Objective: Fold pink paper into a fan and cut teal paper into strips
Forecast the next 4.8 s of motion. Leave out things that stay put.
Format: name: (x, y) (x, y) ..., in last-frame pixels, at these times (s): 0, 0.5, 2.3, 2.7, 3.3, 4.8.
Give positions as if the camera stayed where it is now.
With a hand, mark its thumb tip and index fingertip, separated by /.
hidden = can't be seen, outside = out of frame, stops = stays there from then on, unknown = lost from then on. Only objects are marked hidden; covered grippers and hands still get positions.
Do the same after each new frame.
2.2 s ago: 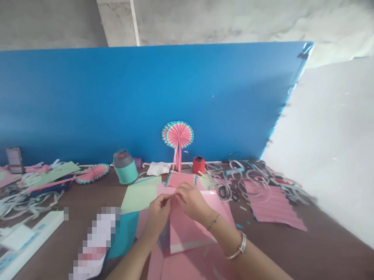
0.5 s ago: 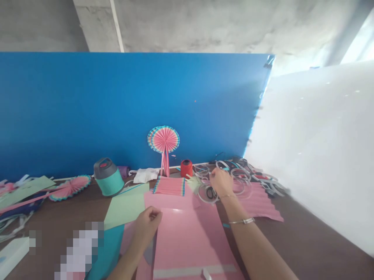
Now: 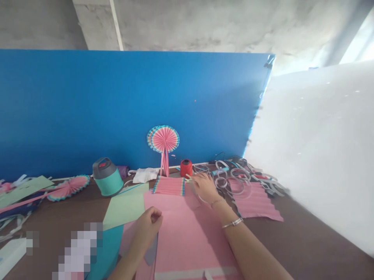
teal paper sheet: (107, 249) (107, 249) (107, 249) (112, 242) (134, 221) (159, 195)
left hand: (161, 217)/(161, 219) (161, 217)/(161, 218) (140, 215)/(141, 204) (145, 213)/(142, 200) (129, 224)/(126, 208) (159, 188)/(151, 176)
right hand: (195, 181)/(191, 180) (197, 181)/(194, 185) (208, 190)/(207, 186) (208, 187)/(210, 188) unknown

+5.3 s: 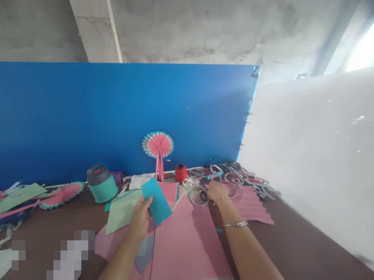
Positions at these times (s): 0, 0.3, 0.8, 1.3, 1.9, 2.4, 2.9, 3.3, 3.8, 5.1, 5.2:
teal paper sheet: (157, 201) (156, 201) (158, 200) (158, 198) (163, 199) (165, 200) (168, 198) (161, 194) stops
black-handled scissors: (205, 195) (207, 189) (207, 164) (199, 166) (185, 198) (187, 201) (188, 204) (187, 208) (186, 211) stops
thin white tape roll: (199, 197) (202, 192) (200, 190) (206, 187) (212, 187) stops
left hand: (154, 196)/(156, 194) (154, 196)/(154, 193) (157, 199)/(156, 195) (157, 196)/(158, 197) (164, 201)/(163, 195) (167, 202)/(167, 196) (169, 204)/(168, 198) (163, 199)/(162, 197) stops
right hand: (211, 191)/(210, 187) (213, 186)/(211, 184) (215, 175)/(209, 163) (202, 173)/(200, 165) (185, 204)/(182, 198) (183, 204)/(183, 193) (182, 208)/(182, 199) (181, 214)/(183, 211) (182, 217)/(182, 216) (181, 221)/(183, 217) (181, 220)/(183, 217)

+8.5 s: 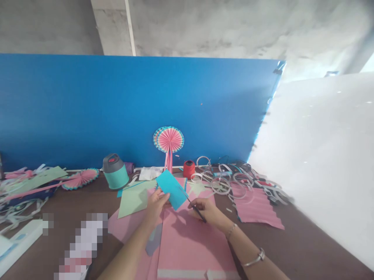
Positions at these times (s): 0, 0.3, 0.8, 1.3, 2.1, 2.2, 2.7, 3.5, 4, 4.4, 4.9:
teal paper sheet: (172, 191) (175, 192) (175, 192) (175, 192) (173, 192) (174, 192) (179, 197) (179, 198) (179, 198) (179, 200) (181, 202)
left hand: (172, 193)/(172, 190) (175, 195)/(175, 191) (175, 195)/(175, 192) (175, 195)/(175, 192) (172, 192)/(175, 196) (172, 192)/(176, 196) (177, 195)/(180, 200) (177, 196)/(181, 201) (177, 195)/(181, 200) (175, 193)/(179, 200) (177, 195)/(180, 204)

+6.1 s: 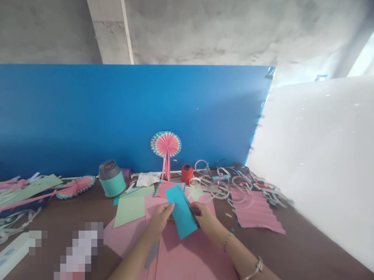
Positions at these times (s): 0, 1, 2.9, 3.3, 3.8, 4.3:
teal paper sheet: (182, 212) (182, 213) (169, 199) (178, 208) (180, 213) (179, 213)
black-handled scissors: (191, 208) (190, 207) hidden (196, 205) (199, 202) (203, 206)
narrow teal paper strip: hidden (187, 198) hidden hidden hidden (193, 205)
left hand: (177, 203)/(180, 213) (179, 205)/(178, 216) (170, 200)/(169, 198) (179, 210)/(182, 205) (182, 214)/(185, 210) (182, 214)/(183, 210)

